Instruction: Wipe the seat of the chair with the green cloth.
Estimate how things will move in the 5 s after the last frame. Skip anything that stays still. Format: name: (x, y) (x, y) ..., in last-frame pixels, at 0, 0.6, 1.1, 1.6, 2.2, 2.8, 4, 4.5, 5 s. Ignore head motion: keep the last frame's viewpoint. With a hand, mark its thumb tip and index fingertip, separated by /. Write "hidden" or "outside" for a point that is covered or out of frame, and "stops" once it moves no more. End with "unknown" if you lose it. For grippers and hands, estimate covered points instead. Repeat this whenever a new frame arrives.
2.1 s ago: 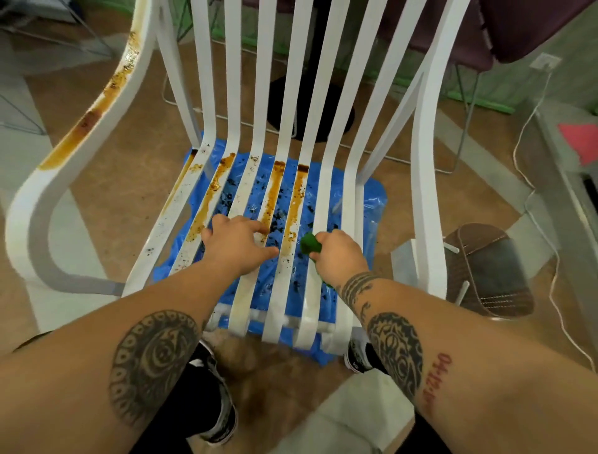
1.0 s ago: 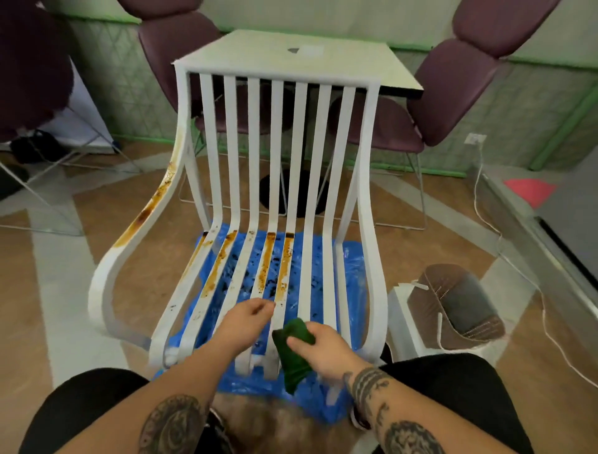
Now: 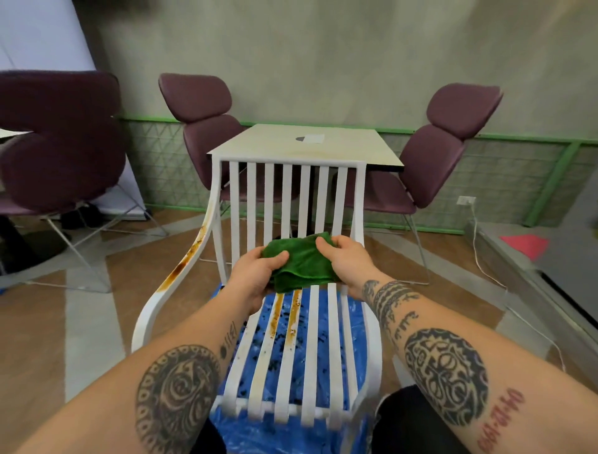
green cloth: (301, 262) (293, 263) (270, 285) (290, 271) (302, 286) (302, 290) (301, 293) (295, 314) (291, 297)
left hand: (288, 255)/(284, 250) (288, 250)/(291, 250) (270, 272)/(265, 274) (292, 268)/(289, 268) (296, 286)/(294, 288) (293, 290)/(302, 289) (298, 296)/(299, 293) (291, 317)/(289, 316) (274, 272)/(300, 291)
right hand: (318, 239)/(317, 243) (301, 236)/(306, 239) (330, 232)/(331, 232) (352, 222)/(371, 212) (354, 227)/(371, 212) (354, 232)/(371, 214) (348, 230)/(369, 216) (339, 229)/(349, 210) (287, 283)/(287, 292)

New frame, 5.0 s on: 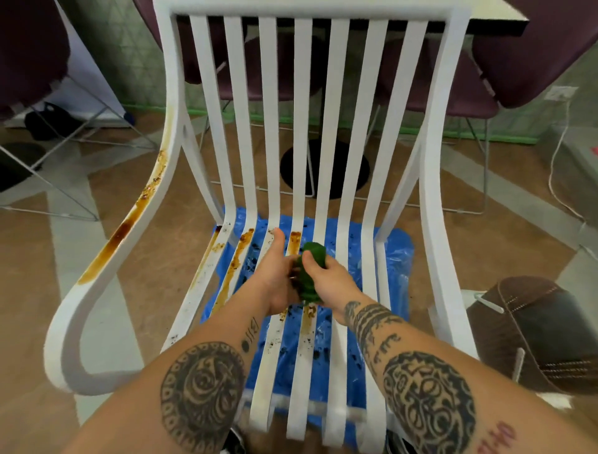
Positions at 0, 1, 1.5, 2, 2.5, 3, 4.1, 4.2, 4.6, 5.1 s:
green cloth: (309, 270) (315, 278) (310, 299) (308, 324) (296, 394) (294, 383) (315, 232) (317, 240) (316, 234) (304, 297)
left hand: (282, 231)/(323, 260) (260, 304)/(269, 293) (257, 326)/(270, 301) (251, 335)/(267, 311) (254, 346)/(260, 332) (246, 340)/(256, 328) (289, 220)/(290, 205) (285, 221)/(286, 205) (282, 229)/(285, 214) (286, 264)/(290, 251)
right hand: (303, 249)/(302, 257) (321, 287)/(317, 279) (322, 308)/(308, 294) (314, 333)/(307, 319) (314, 411)/(289, 382) (302, 397)/(288, 372) (326, 242)/(313, 226) (325, 245)/(313, 238) (329, 242)/(313, 226) (319, 301)/(303, 290)

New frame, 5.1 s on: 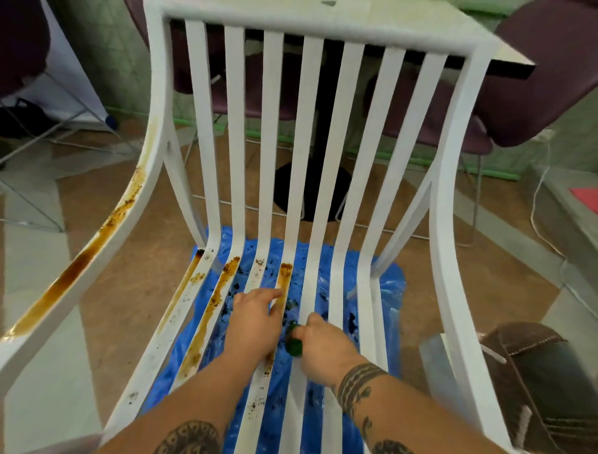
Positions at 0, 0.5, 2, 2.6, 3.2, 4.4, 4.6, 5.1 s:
green cloth: (293, 343) (302, 419) (335, 326) (351, 360) (358, 440) (229, 378) (249, 353) (276, 369)
left hand: (275, 304)/(280, 287) (254, 348)/(266, 343) (124, 248)/(211, 180) (232, 356)/(235, 295) (343, 327)/(341, 310) (116, 249)/(204, 209) (159, 290)/(226, 237) (153, 271)/(143, 235)
right hand: (310, 350)/(293, 334) (282, 400)/(290, 397) outside/(499, 164) (536, 159)/(420, 201) (423, 238)/(365, 272) (416, 295)/(376, 332) (342, 317)/(302, 336) (460, 242)/(395, 303)

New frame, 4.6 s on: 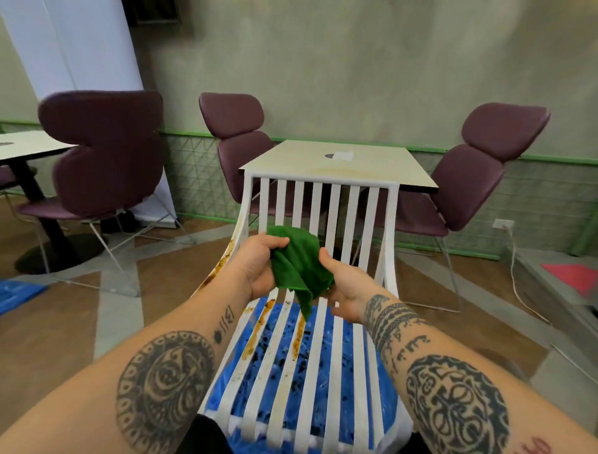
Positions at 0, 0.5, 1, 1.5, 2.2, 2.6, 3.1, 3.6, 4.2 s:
green cloth: (300, 266) (306, 271) (307, 295) (304, 291) (325, 290) (304, 295) (306, 299) (306, 319) (306, 330)
left hand: (286, 245)/(295, 240) (281, 246)/(274, 243) (277, 252)/(278, 260) (289, 248)/(299, 262) (279, 306)/(278, 307) (281, 316)/(277, 323) (277, 313)/(277, 321) (274, 321)/(278, 320) (281, 324)/(273, 331)
right hand: (319, 249)/(312, 271) (337, 234)/(333, 253) (326, 254)/(327, 261) (310, 255)/(303, 263) (321, 282)/(323, 279) (305, 296)/(307, 300) (310, 295)/(309, 296) (309, 309)/(301, 308) (301, 319)/(300, 319)

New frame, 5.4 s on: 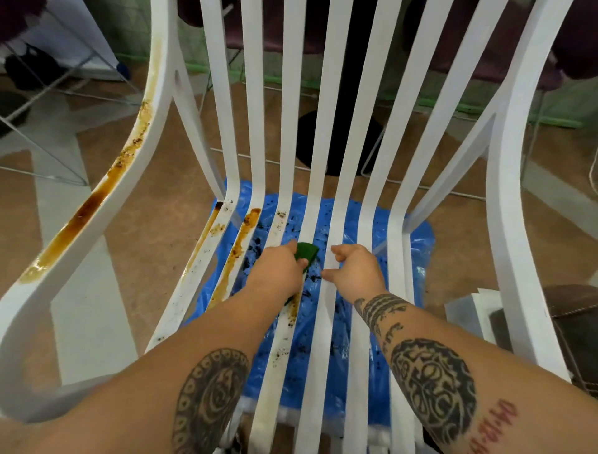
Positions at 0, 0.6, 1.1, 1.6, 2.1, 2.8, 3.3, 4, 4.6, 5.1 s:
green cloth: (306, 254) (295, 266) (290, 313) (303, 303) (301, 320) (294, 348) (279, 400) (267, 434) (300, 447) outside
left hand: (305, 256)/(292, 240) (294, 265)/(286, 260) (292, 305)/(285, 294) (301, 310)/(289, 288) (292, 325)/(289, 302) (284, 354)/(278, 343) (273, 409)/(271, 382) (268, 436)/(264, 405) (295, 376)/(299, 312) unknown
right hand: (322, 271)/(335, 247) (322, 271)/(334, 247) (327, 279)/(335, 250) (317, 311)/(334, 285) (316, 330)/(332, 299) (316, 327)/(332, 297) (309, 372)/(326, 333) (324, 391)/(328, 378) (308, 394)/(351, 431) (433, 302)/(375, 262)

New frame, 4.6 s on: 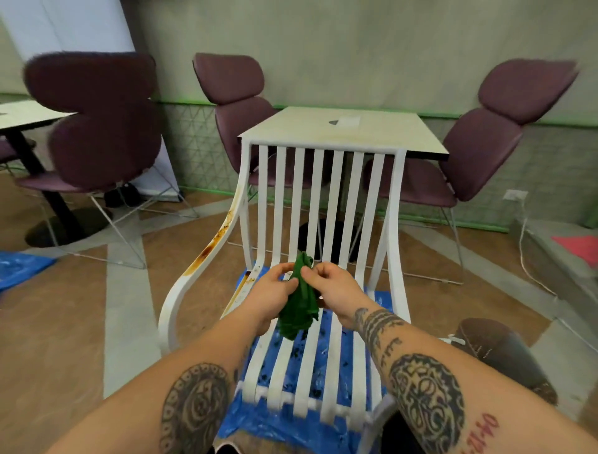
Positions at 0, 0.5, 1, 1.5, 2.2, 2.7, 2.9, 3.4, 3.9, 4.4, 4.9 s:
green cloth: (299, 300) (301, 263) (301, 287) (301, 310) (297, 260) (288, 272) (288, 263) (292, 276) (295, 292) (279, 297) (277, 300)
left hand: (298, 278)/(299, 265) (294, 240)/(293, 236) (286, 255)/(289, 254) (289, 291)/(289, 292) (239, 280)/(239, 285) (243, 290)/(242, 290) (242, 289)/(241, 289) (239, 291)/(239, 290) stops
right hand: (301, 268)/(312, 282) (317, 230)/(311, 230) (305, 255)/(298, 257) (299, 283)/(296, 285) (295, 258)/(296, 253) (295, 272)/(287, 267) (294, 262)/(289, 263) (295, 269)/(287, 270) (288, 281)/(282, 283) (288, 294)/(276, 292) (289, 302)/(275, 295)

